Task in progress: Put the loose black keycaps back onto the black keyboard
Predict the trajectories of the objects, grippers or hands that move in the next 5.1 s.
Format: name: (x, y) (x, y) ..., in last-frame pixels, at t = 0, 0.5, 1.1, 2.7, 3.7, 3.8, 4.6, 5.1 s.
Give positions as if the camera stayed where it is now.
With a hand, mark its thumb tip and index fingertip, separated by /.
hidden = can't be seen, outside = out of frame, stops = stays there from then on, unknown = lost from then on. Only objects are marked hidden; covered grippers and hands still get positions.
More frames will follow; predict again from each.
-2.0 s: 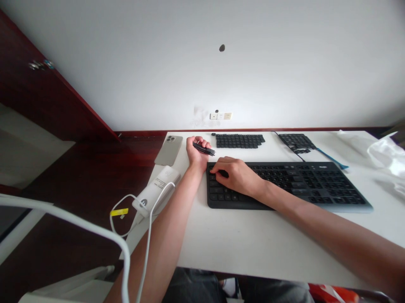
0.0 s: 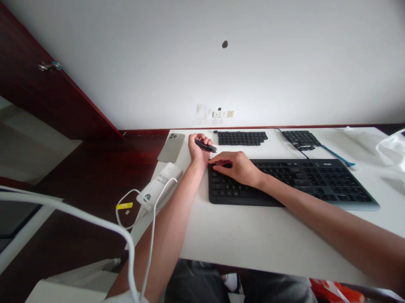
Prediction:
black pen-shaped keycap tool: (206, 146) (206, 146) (206, 146) (206, 146) (219, 145) (221, 142) (224, 152) (222, 154)
black keycap: (210, 164) (213, 156) (212, 167) (212, 172) hidden hidden hidden hidden
left hand: (196, 132)/(201, 139) (195, 130)/(201, 139) (196, 131)/(201, 138) (196, 130)/(202, 138) (208, 129)/(217, 138) (208, 129)/(216, 137) (207, 133)/(212, 140) (208, 134)/(212, 141)
right hand: (216, 167)/(209, 163) (218, 164)/(213, 158) (218, 168)/(211, 169) (219, 171)/(213, 176) (223, 152)/(221, 144) (225, 148)/(223, 142) (221, 161)/(225, 154) (221, 163)/(225, 156)

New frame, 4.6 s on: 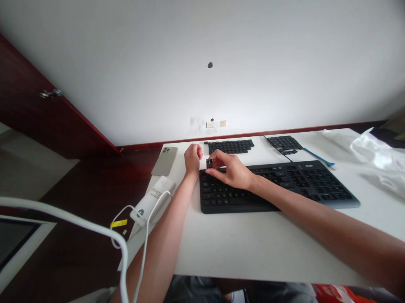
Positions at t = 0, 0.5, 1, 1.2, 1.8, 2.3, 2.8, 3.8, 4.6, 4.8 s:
black pen-shaped keycap tool: (210, 162) (209, 165) (214, 158) (219, 162) (225, 161) (220, 162) stops
right hand: (208, 171)/(212, 164) (208, 173)/(211, 167) (211, 167)/(212, 162) (215, 150)/(218, 154) (215, 147)/(227, 159) (207, 157)/(219, 170) (210, 155)/(222, 169) (207, 159)/(221, 171) stops

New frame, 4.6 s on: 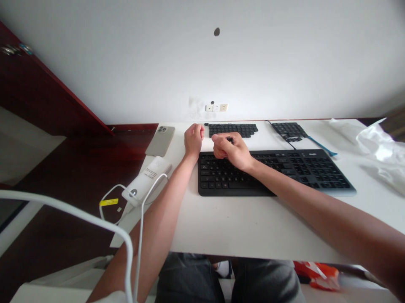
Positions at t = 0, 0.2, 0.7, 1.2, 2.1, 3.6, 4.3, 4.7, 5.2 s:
black pen-shaped keycap tool: (228, 141) (226, 143) (226, 153) (227, 146) stops
right hand: (212, 138)/(224, 153) (211, 138)/(224, 153) (220, 126)/(233, 139) (215, 130)/(229, 143) (210, 141)/(222, 157) (211, 140)/(221, 158) (210, 142)/(221, 156) stops

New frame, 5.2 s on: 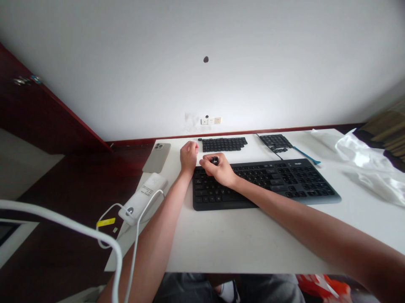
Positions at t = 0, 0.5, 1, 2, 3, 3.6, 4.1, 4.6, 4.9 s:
black pen-shaped keycap tool: (214, 162) (214, 161) (246, 136) (263, 139) (254, 145) (251, 148) (250, 149) (247, 151) (246, 151)
black keycap: hidden hidden hidden (201, 153) (209, 172) (212, 193) stops
left hand: (195, 145)/(197, 150) (195, 145)/(197, 150) (195, 142)/(197, 147) (200, 156)/(203, 152) (209, 176)/(213, 168) (211, 194)/(215, 193) (212, 194)/(215, 193) (213, 195)/(217, 194) (212, 197)/(217, 196)
right hand: (200, 160)/(213, 170) (200, 161)/(213, 171) (235, 137)/(239, 139) (259, 142)/(255, 141) (250, 148)/(248, 148) (248, 151)/(245, 151) (246, 152)/(244, 152) (244, 154)/(241, 154) (244, 155)/(240, 155)

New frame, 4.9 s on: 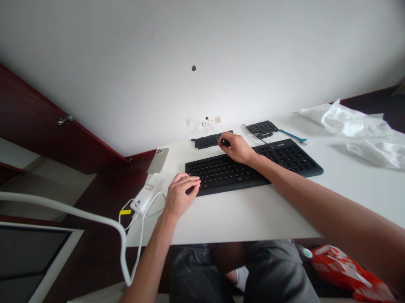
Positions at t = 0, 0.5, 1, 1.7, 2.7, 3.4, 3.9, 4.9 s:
black pen-shaped keycap tool: (225, 142) (225, 141) (224, 148) (195, 168) (190, 169) (192, 169) (192, 171) (255, 132)
left hand: (198, 184)/(203, 184) (199, 184)/(202, 182) (181, 158)/(186, 162) (180, 151)/(183, 159) (182, 151)/(186, 158) (183, 152)/(188, 159) (184, 152)/(188, 159) (187, 152)/(189, 157)
right hand: (224, 146)/(220, 147) (223, 144)/(219, 145) (213, 141)/(215, 140) (178, 155)/(195, 161) (175, 172)/(192, 177) (178, 170)/(193, 180) (178, 173)/(194, 181) (247, 116)/(260, 128)

